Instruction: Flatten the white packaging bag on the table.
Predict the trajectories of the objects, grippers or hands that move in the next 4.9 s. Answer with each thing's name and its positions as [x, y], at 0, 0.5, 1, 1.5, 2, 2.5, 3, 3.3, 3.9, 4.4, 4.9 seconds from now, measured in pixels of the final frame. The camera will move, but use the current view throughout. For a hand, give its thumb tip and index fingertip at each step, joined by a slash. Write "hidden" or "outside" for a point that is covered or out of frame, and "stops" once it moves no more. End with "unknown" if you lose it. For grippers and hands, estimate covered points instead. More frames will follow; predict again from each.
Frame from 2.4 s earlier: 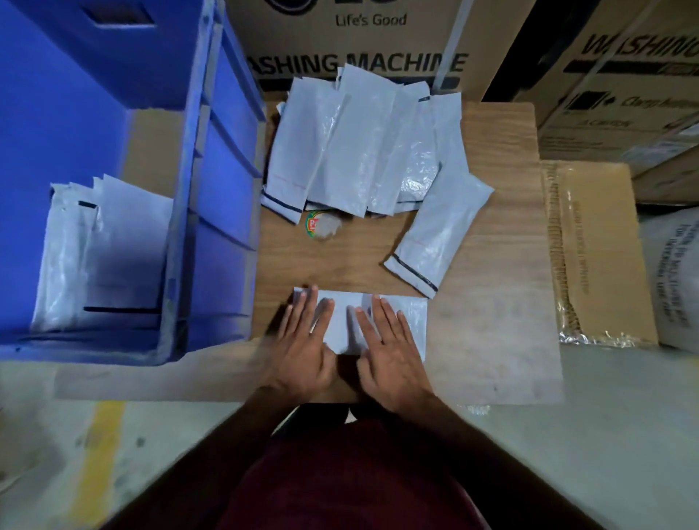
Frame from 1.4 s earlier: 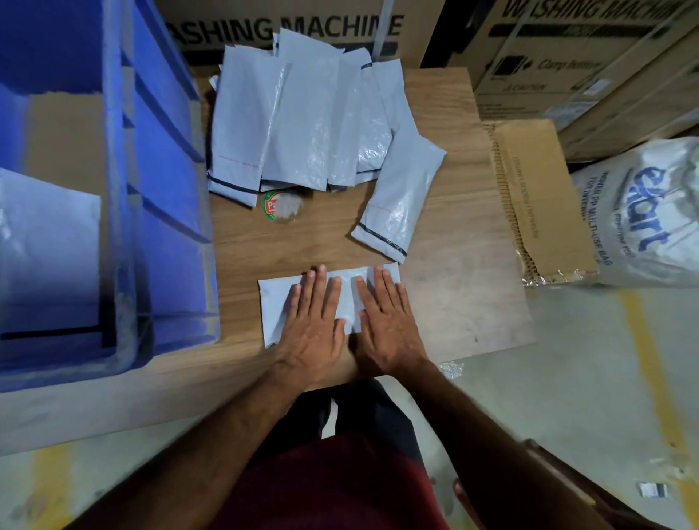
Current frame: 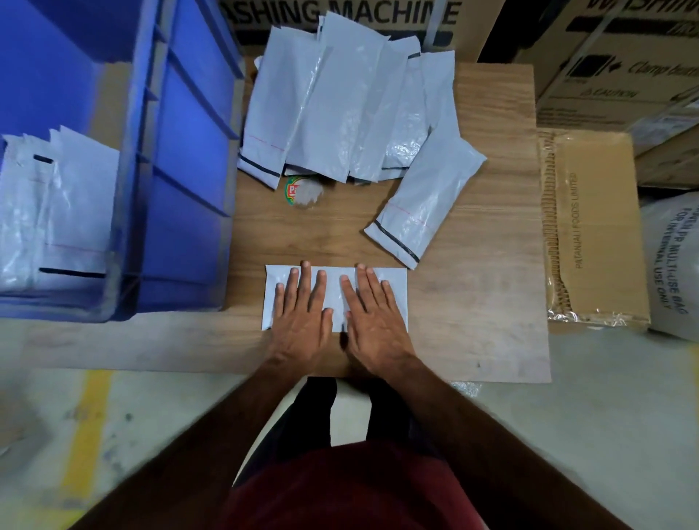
white packaging bag: [335, 299] [334, 300] [336, 303] [333, 316] [344, 307] stops
left hand: [325, 309]/[316, 274] [301, 312]/[284, 274] [305, 313]/[311, 288] [275, 332]/[306, 274] [293, 304]/[301, 253] [312, 320]/[304, 283] [349, 328]/[359, 290] [358, 332]/[363, 292] [338, 328]/[335, 290] [315, 331]/[307, 289] [311, 325]/[313, 293]
right hand: [351, 315]/[351, 275] [326, 315]/[325, 278] [345, 338]/[350, 292] [369, 326]/[350, 274] [356, 314]/[348, 265] [341, 322]/[345, 282] [386, 316]/[391, 281] [390, 319]/[401, 286] [361, 324]/[366, 286] [333, 323]/[334, 286] [358, 338]/[351, 290]

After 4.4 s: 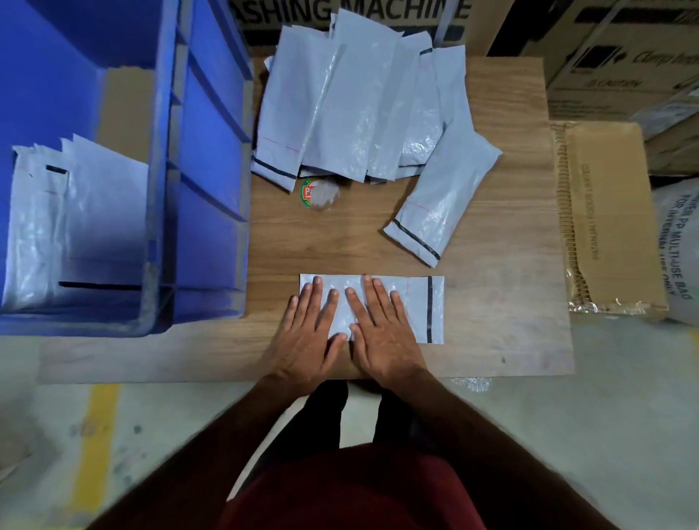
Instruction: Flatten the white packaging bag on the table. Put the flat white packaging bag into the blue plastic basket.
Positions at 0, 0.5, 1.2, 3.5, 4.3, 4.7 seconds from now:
white packaging bag: [371, 309] [372, 309] [383, 188] [100, 223] stops
left hand: [338, 334]/[328, 291] [336, 328]/[334, 295] [322, 225]/[347, 175] [80, 209]/[128, 197] [4, 118]/[46, 76] [116, 81]/[128, 15]
right hand: [356, 324]/[356, 287] [383, 339]/[373, 291] [438, 232]/[424, 167] unknown

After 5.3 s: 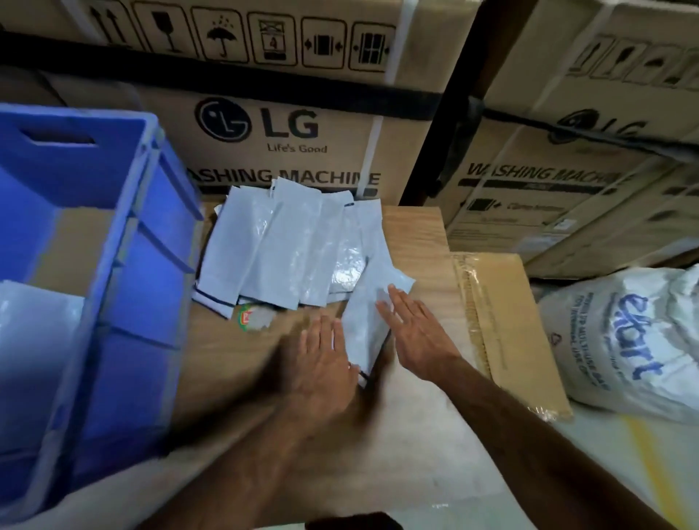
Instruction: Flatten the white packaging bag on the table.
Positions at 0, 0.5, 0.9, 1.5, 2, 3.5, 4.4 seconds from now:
white packaging bag: [371, 315] [361, 322] [316, 413] [312, 418] stops
left hand: [352, 374]/[330, 333] [345, 373]/[336, 350] [258, 451]/[283, 405] [291, 433]/[288, 393] [294, 432]/[287, 393] [317, 438]/[314, 395] [290, 443]/[282, 403]
right hand: [401, 336]/[386, 308] [395, 345]/[375, 309] [347, 445]/[330, 402] [323, 431]/[325, 390] [324, 431]/[325, 390] [345, 436]/[346, 394] [312, 440]/[312, 398]

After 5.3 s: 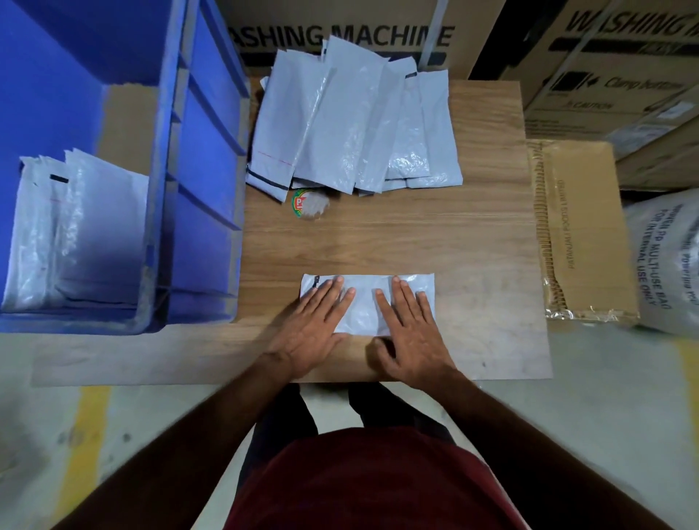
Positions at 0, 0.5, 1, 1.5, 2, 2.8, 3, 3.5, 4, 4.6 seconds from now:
white packaging bag: [367, 305] [381, 300] [372, 299] [368, 300] [369, 301] [371, 303] [371, 302] [371, 301] [369, 303] [376, 292]
left hand: [347, 331]/[345, 287] [341, 317]/[365, 269] [352, 307]/[351, 272] [350, 315]/[349, 281] [369, 324]/[371, 286] [371, 318]/[363, 283] [372, 318]/[365, 284] [349, 317]/[341, 283] [331, 317]/[315, 283] [348, 316]/[348, 278]
right hand: [381, 338]/[383, 290] [408, 319]/[393, 272] [384, 313]/[378, 274] [376, 320]/[374, 279] [397, 312]/[397, 279] [393, 313]/[396, 278] [392, 314]/[393, 278] [375, 320]/[369, 281] [354, 324]/[346, 286] [413, 316]/[393, 276]

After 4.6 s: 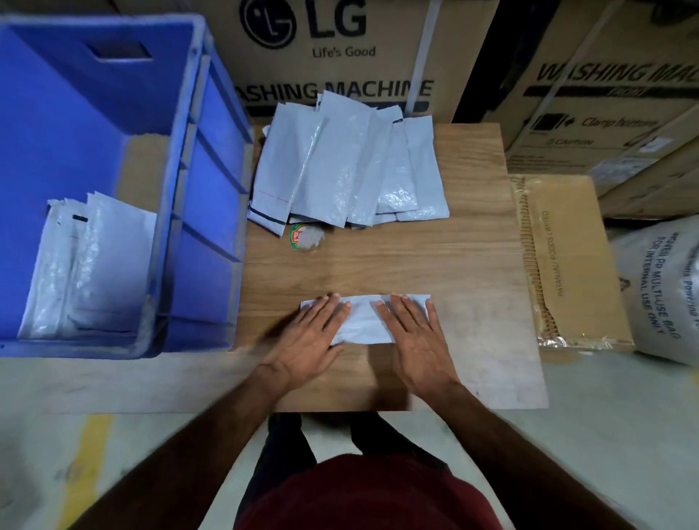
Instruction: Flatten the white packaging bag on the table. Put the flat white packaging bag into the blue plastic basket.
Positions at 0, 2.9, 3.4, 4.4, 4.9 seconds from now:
white packaging bag: [366, 319] [105, 259] [112, 265] stops
left hand: [340, 343]/[341, 306] [110, 245]/[148, 239] [39, 175]/[84, 144] [346, 207]/[317, 174] [338, 201]/[317, 171]
right hand: [403, 343]/[383, 304] [68, 306]/[134, 270] [64, 221]/[82, 152] [368, 172]/[338, 139] [373, 172]/[336, 136]

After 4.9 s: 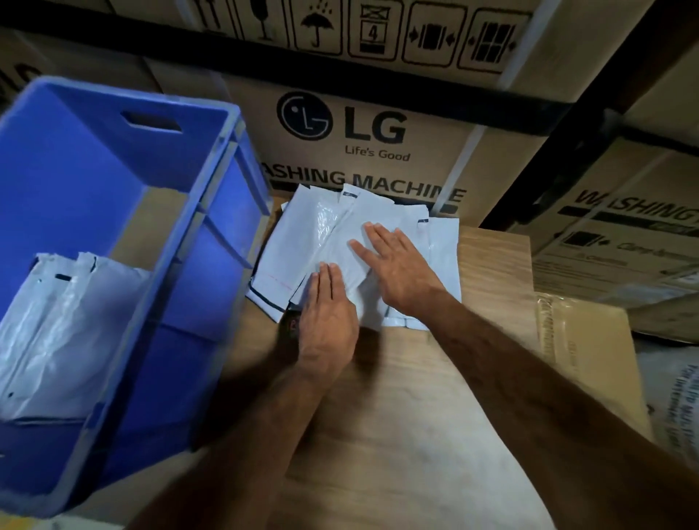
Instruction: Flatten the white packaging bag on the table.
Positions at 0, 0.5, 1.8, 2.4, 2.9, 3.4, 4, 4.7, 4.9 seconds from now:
white packaging bag: [347, 254] [373, 419] [358, 468] [358, 469] [357, 468] [357, 471] stops
left hand: [345, 302]/[329, 266] [314, 446]/[341, 406] [353, 492]/[360, 441] [370, 496]/[380, 447] [391, 505]/[404, 456] [354, 496]/[357, 446] [315, 488]/[312, 435] [323, 503]/[340, 458] [317, 502]/[336, 457]
right hand: [389, 275]/[355, 234] [398, 458]/[385, 404] [392, 493]/[400, 444] [410, 499]/[419, 452] [427, 505]/[445, 462] [393, 495]/[406, 450] [353, 488]/[362, 442] outside/[381, 469] [377, 529]/[385, 464]

